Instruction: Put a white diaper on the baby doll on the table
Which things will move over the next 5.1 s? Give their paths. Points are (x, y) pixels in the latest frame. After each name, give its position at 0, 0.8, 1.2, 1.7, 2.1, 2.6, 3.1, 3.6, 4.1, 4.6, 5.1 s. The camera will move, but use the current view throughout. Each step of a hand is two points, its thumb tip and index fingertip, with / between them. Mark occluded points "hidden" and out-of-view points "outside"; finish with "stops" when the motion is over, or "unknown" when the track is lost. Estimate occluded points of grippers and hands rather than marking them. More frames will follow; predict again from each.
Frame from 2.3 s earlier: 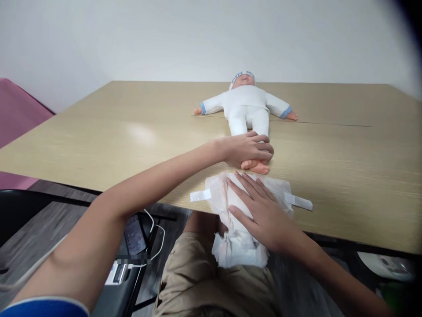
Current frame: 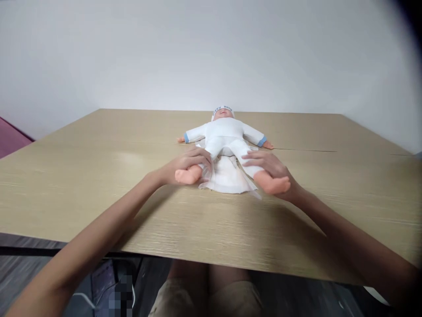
baby doll in white outfit: (225, 138) (224, 138) (224, 149) stops
white diaper: (227, 173) (227, 173) (227, 173) (225, 174) (224, 162) (225, 145) (225, 160) (227, 159) (231, 163) (230, 170) (228, 171)
left hand: (208, 181)/(213, 172) (196, 182)/(213, 179) (196, 177)/(213, 173) (209, 183)/(212, 178) (213, 160)/(208, 165) (213, 124)/(207, 135) (216, 140)/(211, 148) (216, 148)/(220, 141) (234, 143)/(233, 140) (250, 158)/(244, 150) (247, 159)/(246, 130)
right hand: (253, 173)/(242, 165) (258, 179)/(244, 179) (262, 172)/(247, 178) (239, 189)/(235, 172) (240, 161)/(244, 169) (242, 130)/(241, 138) (236, 142)/(236, 147) (246, 156)/(239, 144) (260, 163)/(260, 162) (254, 163)/(264, 167) (243, 142)/(249, 148)

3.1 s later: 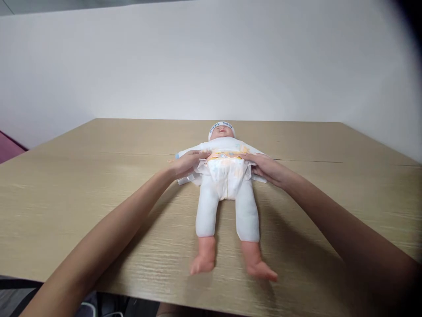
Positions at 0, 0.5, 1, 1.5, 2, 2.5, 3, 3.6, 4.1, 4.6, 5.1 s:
white diaper: (226, 173) (228, 174) (233, 177) (231, 184) (229, 186) (227, 181) (225, 176) (220, 181) (225, 182) (224, 180) (225, 178)
left hand: (216, 153)/(210, 161) (216, 163)/(220, 154) (236, 158)/(234, 153) (253, 172)/(247, 163) (250, 172)/(247, 142) (248, 168)/(245, 137) (195, 169)/(191, 165) (190, 165)/(180, 174) unknown
right hand: (237, 154)/(237, 159) (249, 171)/(242, 157) (264, 177)/(264, 175) (258, 177)/(268, 180) (245, 154)/(251, 160) (245, 173)/(236, 158) (246, 169)/(236, 159) (209, 163)/(221, 162) (209, 160)/(222, 163) (217, 156)/(221, 150) (244, 179)/(242, 163)

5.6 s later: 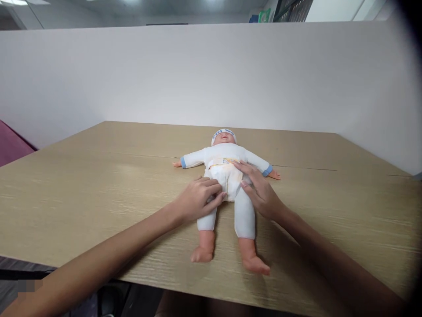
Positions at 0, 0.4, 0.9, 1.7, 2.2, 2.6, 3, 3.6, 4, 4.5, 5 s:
left hand: (226, 195)/(218, 202) (226, 210)/(215, 211) (225, 201)/(213, 201) (222, 201)/(217, 200) (221, 201)/(217, 201) (223, 198)/(215, 191) (222, 193)/(209, 180) (223, 188)/(219, 191) (217, 183)/(215, 187) (219, 184)/(215, 187) (219, 186)/(215, 186)
right hand: (241, 183)/(233, 167) (234, 206)/(240, 214) (233, 204)/(239, 205) (231, 210)/(232, 199) (232, 206)/(235, 201) (232, 202)/(236, 198) (237, 193)/(248, 189) (236, 193)/(241, 199) (238, 189)/(241, 194) (237, 191)/(243, 197) (241, 193)/(243, 194)

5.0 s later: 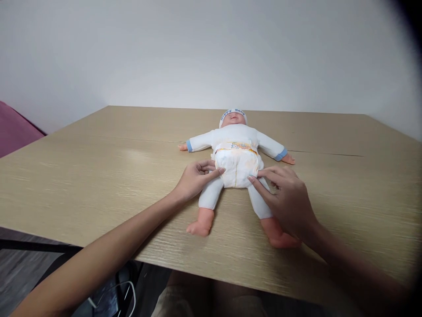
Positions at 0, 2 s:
baby doll in white outfit: (235, 144) outside
white diaper: (236, 166) outside
left hand: (228, 171)/(223, 170) outside
right hand: (252, 178)/(254, 179) outside

